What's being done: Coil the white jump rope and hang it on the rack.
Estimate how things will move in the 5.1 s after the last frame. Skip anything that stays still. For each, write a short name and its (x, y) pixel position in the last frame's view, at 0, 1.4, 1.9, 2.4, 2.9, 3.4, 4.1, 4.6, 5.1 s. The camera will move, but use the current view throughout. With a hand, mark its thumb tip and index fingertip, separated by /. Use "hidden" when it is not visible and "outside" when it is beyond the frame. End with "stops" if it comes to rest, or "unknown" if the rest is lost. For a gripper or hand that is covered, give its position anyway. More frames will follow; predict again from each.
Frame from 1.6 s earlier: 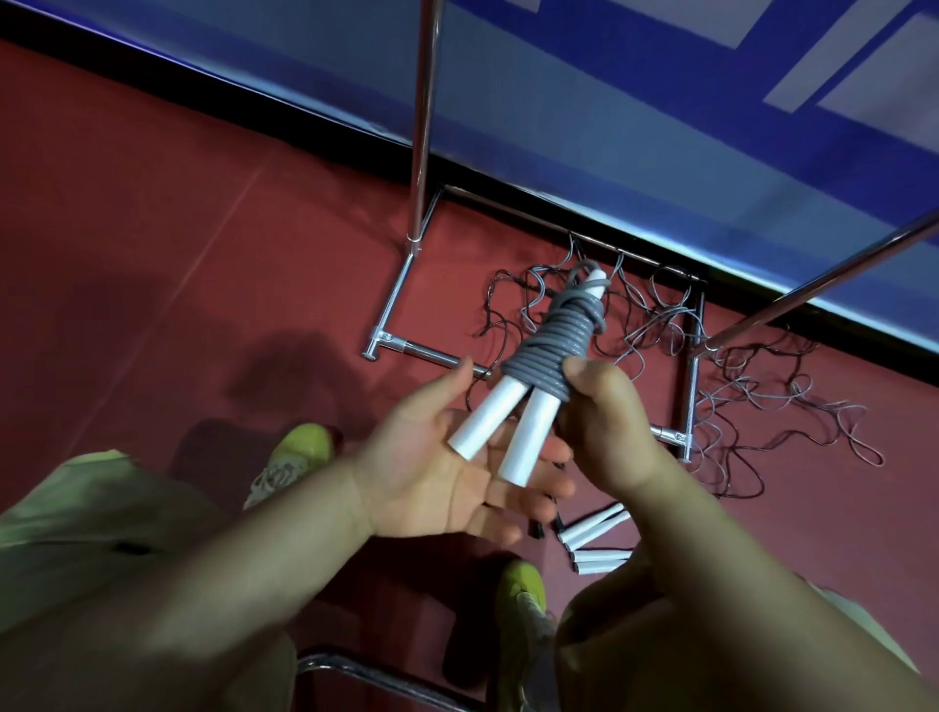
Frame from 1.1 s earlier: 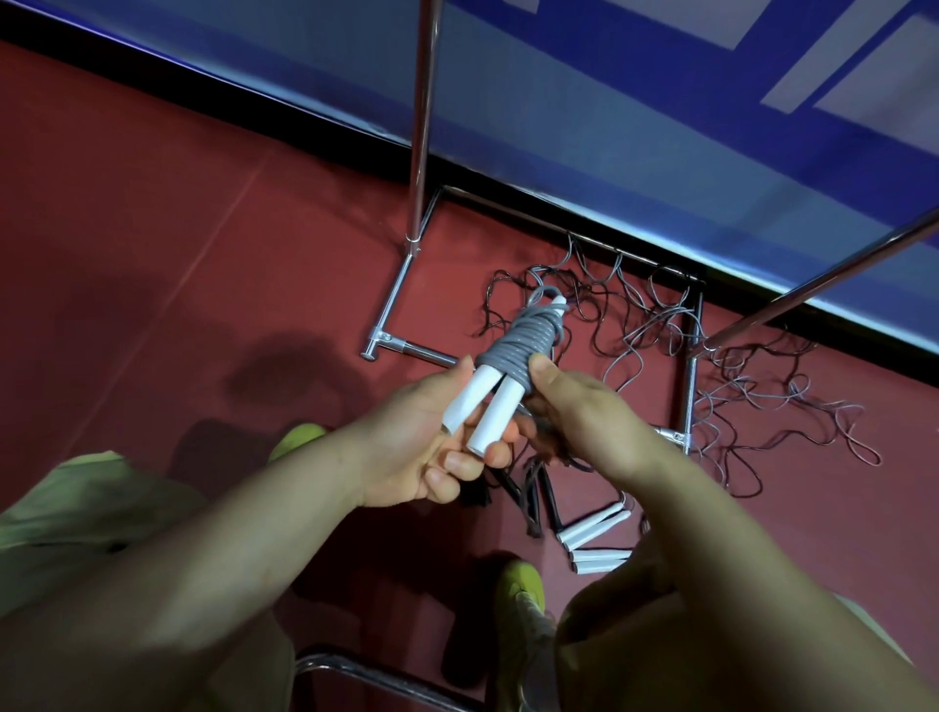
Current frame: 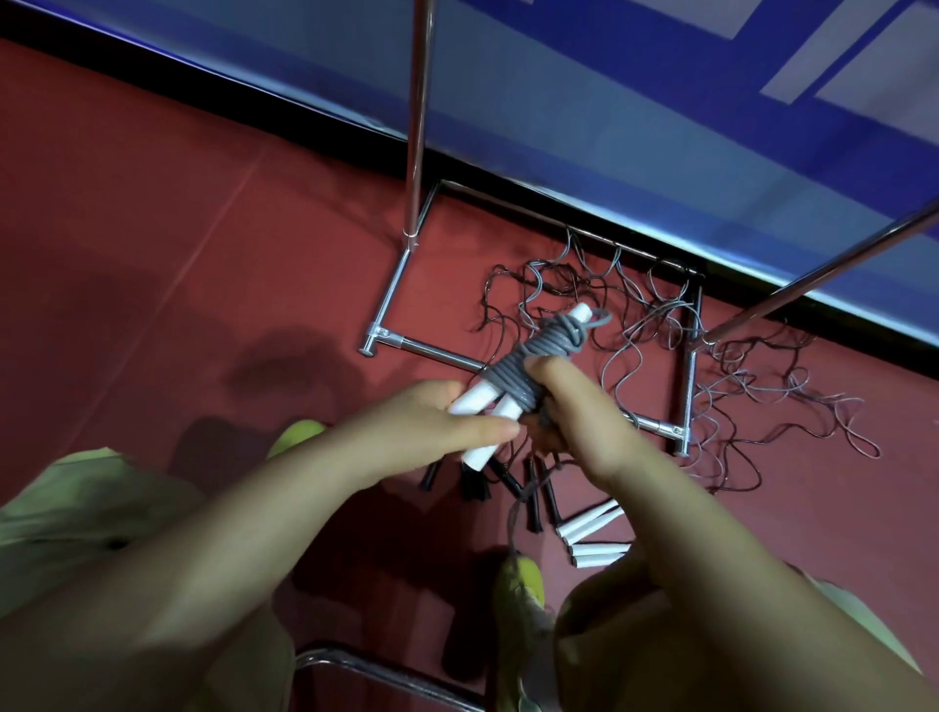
white-handled jump rope with gray cord: (521, 373) (522, 365) (518, 369) (514, 373) (492, 371) (500, 389) (497, 379) (485, 375) (494, 391)
left hand: (522, 424)/(487, 426) (501, 370)/(477, 403) unknown
right hand: (519, 361)/(517, 399) (515, 336)/(506, 411) unknown

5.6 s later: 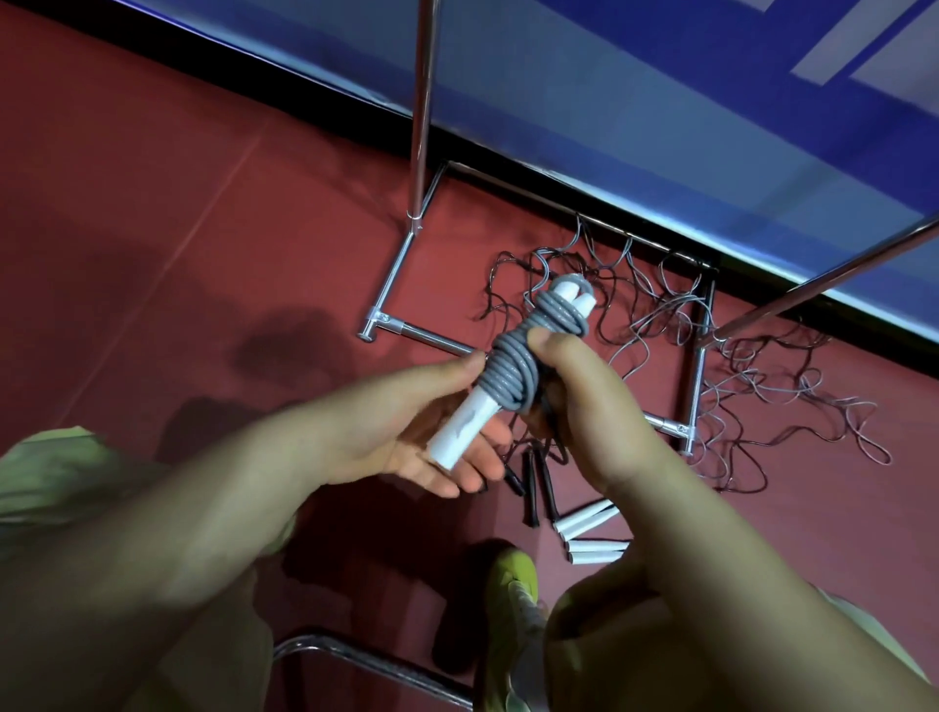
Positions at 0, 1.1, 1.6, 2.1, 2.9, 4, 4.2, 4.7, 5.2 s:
white-handled jump rope with gray cord: (515, 368) (488, 377) (498, 377) (494, 374) (490, 391) (486, 390) (479, 415) (471, 405) (467, 410)
left hand: (477, 354)/(504, 446) (506, 414)/(479, 407) (487, 339)/(493, 428) (499, 405)/(445, 402) (475, 328)/(505, 443) (505, 396)/(476, 413) (510, 402)/(509, 412) (480, 389)/(489, 399) (477, 391)/(490, 379)
right hand: (519, 330)/(522, 374) (505, 355)/(537, 410) (513, 340)/(536, 407) (511, 340)/(519, 419) (502, 355)/(527, 416) (504, 360)/(512, 399) (505, 384)/(517, 405) (512, 379)/(507, 399) (516, 410)/(510, 378)

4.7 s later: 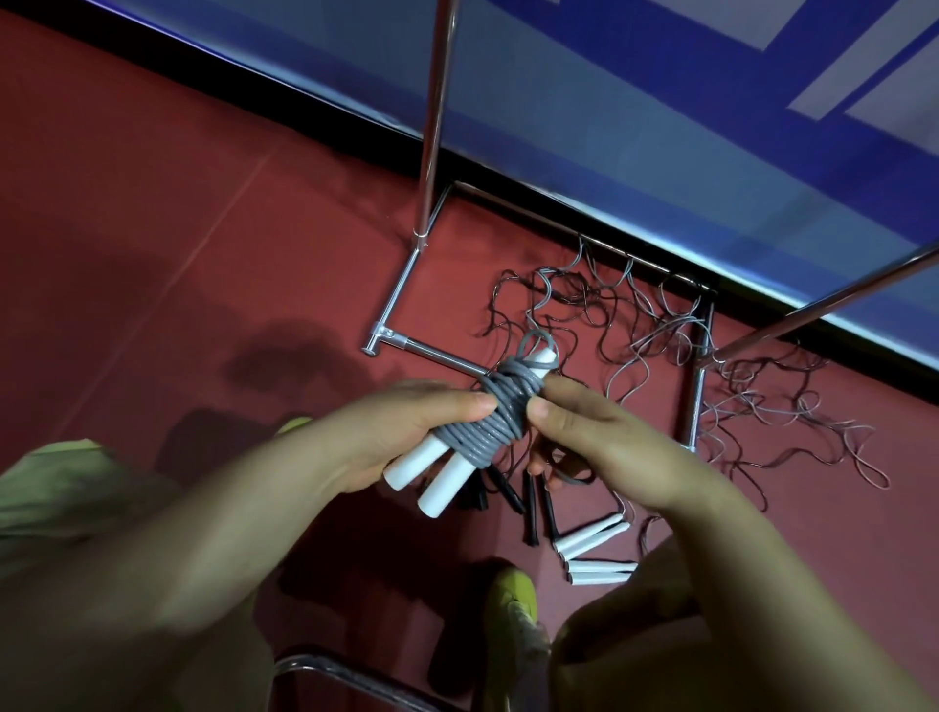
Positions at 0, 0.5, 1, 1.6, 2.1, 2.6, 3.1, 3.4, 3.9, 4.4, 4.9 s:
white-handled jump rope with gray cord: (481, 424) (475, 428) (466, 421) (471, 400) (477, 420) (486, 424) (476, 422) (484, 433) (479, 441) (479, 448) (478, 438)
left hand: (491, 409)/(498, 418) (486, 410)/(499, 399) (471, 395)/(484, 397) (489, 395)/(489, 389) (505, 411)/(519, 369) (499, 372)/(514, 380) (497, 355)/(506, 377) (509, 368)/(509, 323) (501, 393)/(528, 362) (511, 418)/(528, 386) (512, 402)/(533, 374)
right hand: (523, 400)/(517, 419) (523, 429)/(517, 398) (547, 434)/(552, 429) (588, 360)/(565, 358) (539, 345)/(543, 358) (544, 336)/(552, 324) (531, 339)/(523, 321) (528, 345)/(519, 333) (516, 379)/(530, 362) (519, 382)/(515, 377) (536, 379)/(524, 364)

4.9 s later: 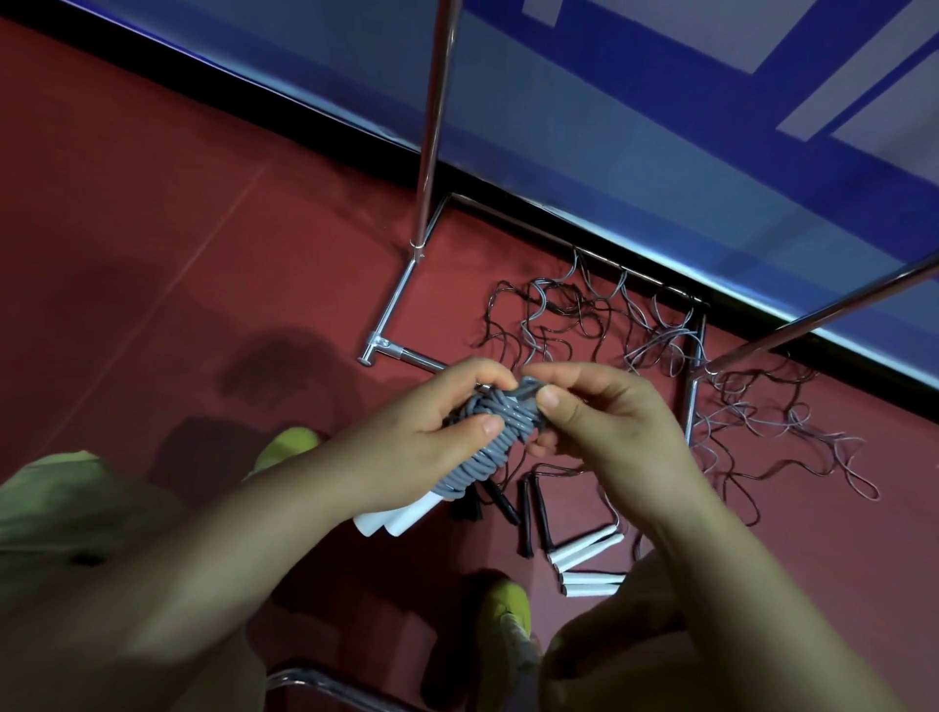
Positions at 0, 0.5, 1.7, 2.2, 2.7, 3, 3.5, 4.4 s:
white-handled jump rope with gray cord: (472, 455) (474, 457) (531, 453) outside hidden hidden hidden hidden
left hand: (506, 420)/(527, 392) (509, 429)/(540, 400) (580, 394)/(581, 415) unknown
right hand: (530, 397)/(519, 381) (524, 402)/(519, 388) (641, 327)/(642, 348) unknown

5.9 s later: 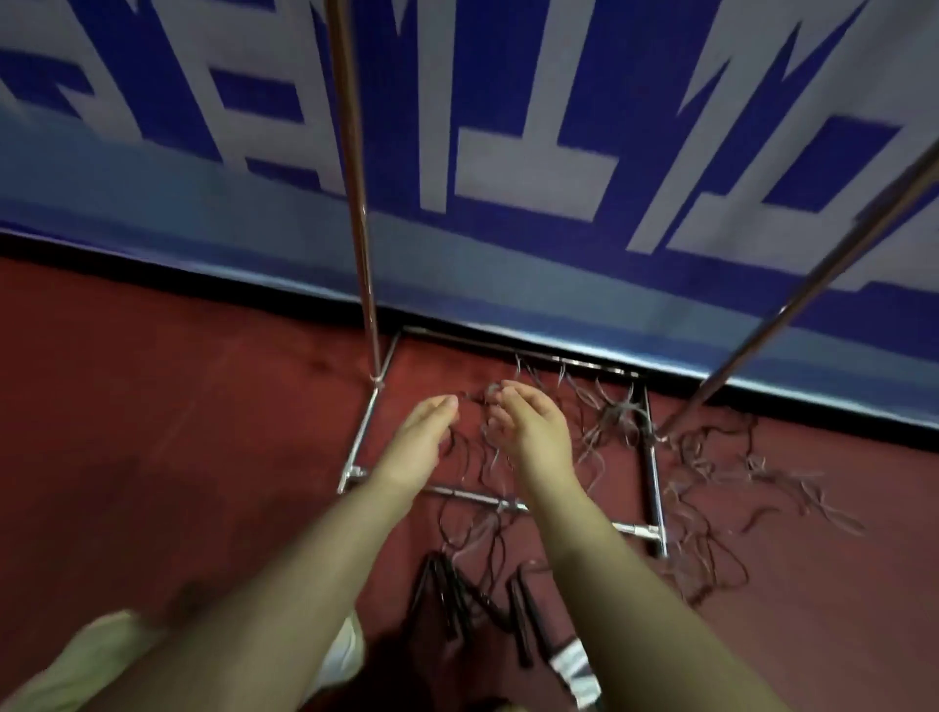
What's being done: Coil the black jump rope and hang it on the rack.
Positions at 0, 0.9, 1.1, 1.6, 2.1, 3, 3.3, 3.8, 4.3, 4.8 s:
black jump rope: (452, 599) (452, 599) (426, 595) (422, 586) (427, 582) (475, 532) (482, 535) (461, 521) (428, 481) (436, 523)
left hand: (455, 398)/(463, 397) (399, 570)/(407, 578) (385, 574)/(397, 580) (390, 577)/(400, 582) (365, 565)/(378, 561) (469, 544)/(481, 567) (516, 544)/(524, 556) (511, 481)/(517, 513) (476, 454)/(468, 459) (474, 548)/(473, 536)
right hand: (499, 392)/(494, 388) (435, 559)/(442, 579) (413, 568)/(438, 568) (409, 571)/(427, 579) (416, 585)/(421, 585) (529, 469)/(497, 478) (541, 457)/(525, 494) (547, 424)/(518, 497) (486, 437)/(487, 512) (467, 501)/(472, 502)

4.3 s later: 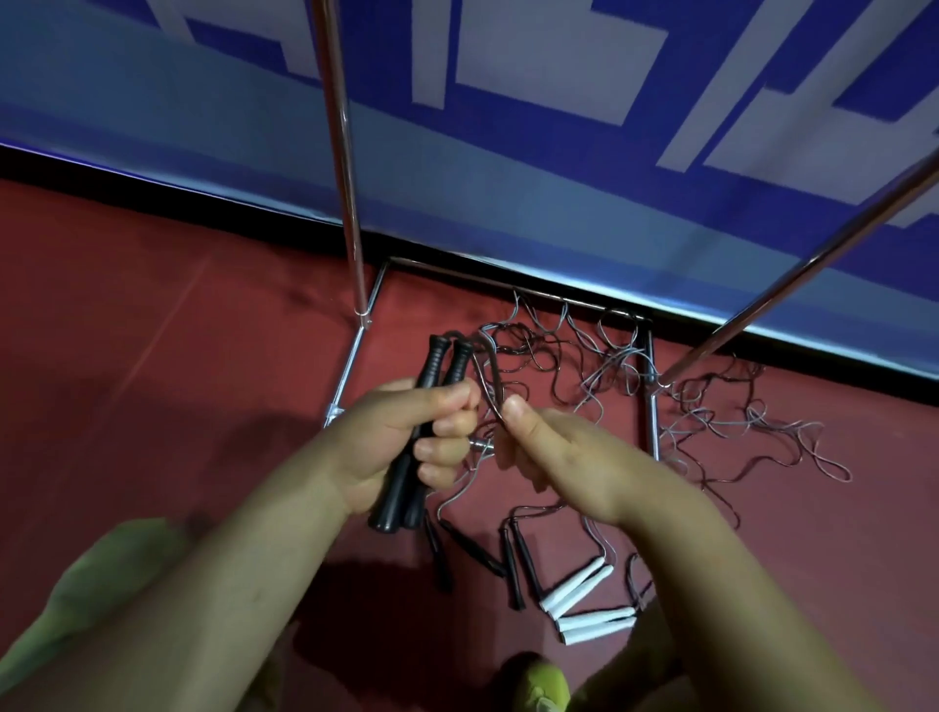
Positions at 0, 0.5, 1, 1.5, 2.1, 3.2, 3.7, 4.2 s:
black jump rope: (424, 429) (424, 482) (441, 455) (427, 453) (447, 432) (418, 432) (475, 484) (471, 468)
left hand: (490, 401)/(478, 405) (479, 508)/(479, 494) (504, 447)/(515, 448) (502, 435)/(484, 426) (474, 366)/(472, 453) (448, 380)/(438, 448) unknown
right hand: (502, 379)/(498, 468) (476, 457)/(483, 460) (511, 383)/(477, 380) (484, 384)/(524, 428) (479, 368)/(500, 415) (496, 443)/(492, 442) (529, 444)/(524, 448) (519, 387)/(498, 422)

